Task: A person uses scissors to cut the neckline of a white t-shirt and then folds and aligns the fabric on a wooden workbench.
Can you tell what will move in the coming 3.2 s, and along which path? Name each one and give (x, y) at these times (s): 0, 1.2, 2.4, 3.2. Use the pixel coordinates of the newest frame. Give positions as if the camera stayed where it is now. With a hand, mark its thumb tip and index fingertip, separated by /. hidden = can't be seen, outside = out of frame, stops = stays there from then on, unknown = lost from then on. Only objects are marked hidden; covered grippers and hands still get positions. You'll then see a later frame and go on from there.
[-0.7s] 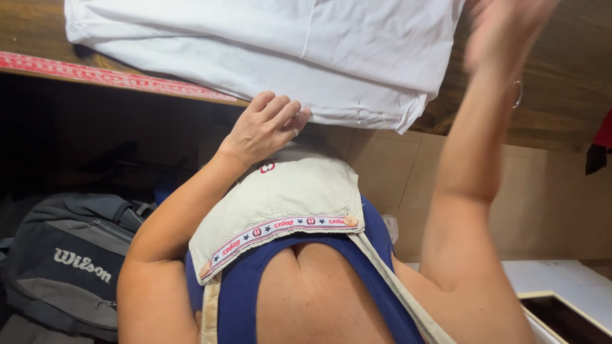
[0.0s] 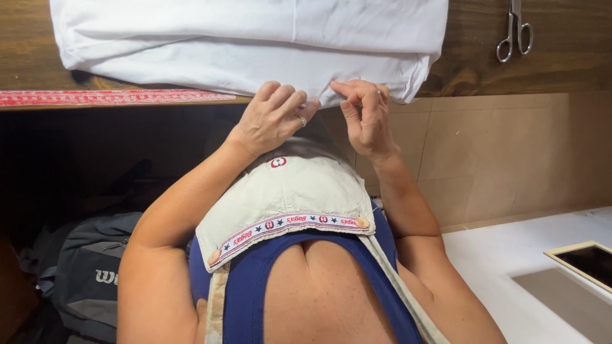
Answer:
metal sewing pin: hidden (334, 99) (332, 85) (335, 79)
left hand: (313, 104)/(308, 106) (325, 92)/(319, 95) (322, 93)/(321, 89) (227, 80)/(242, 93)
right hand: (350, 98)/(355, 103) (335, 105)/(344, 112) (335, 96)/(337, 100) (287, 109)/(293, 96)

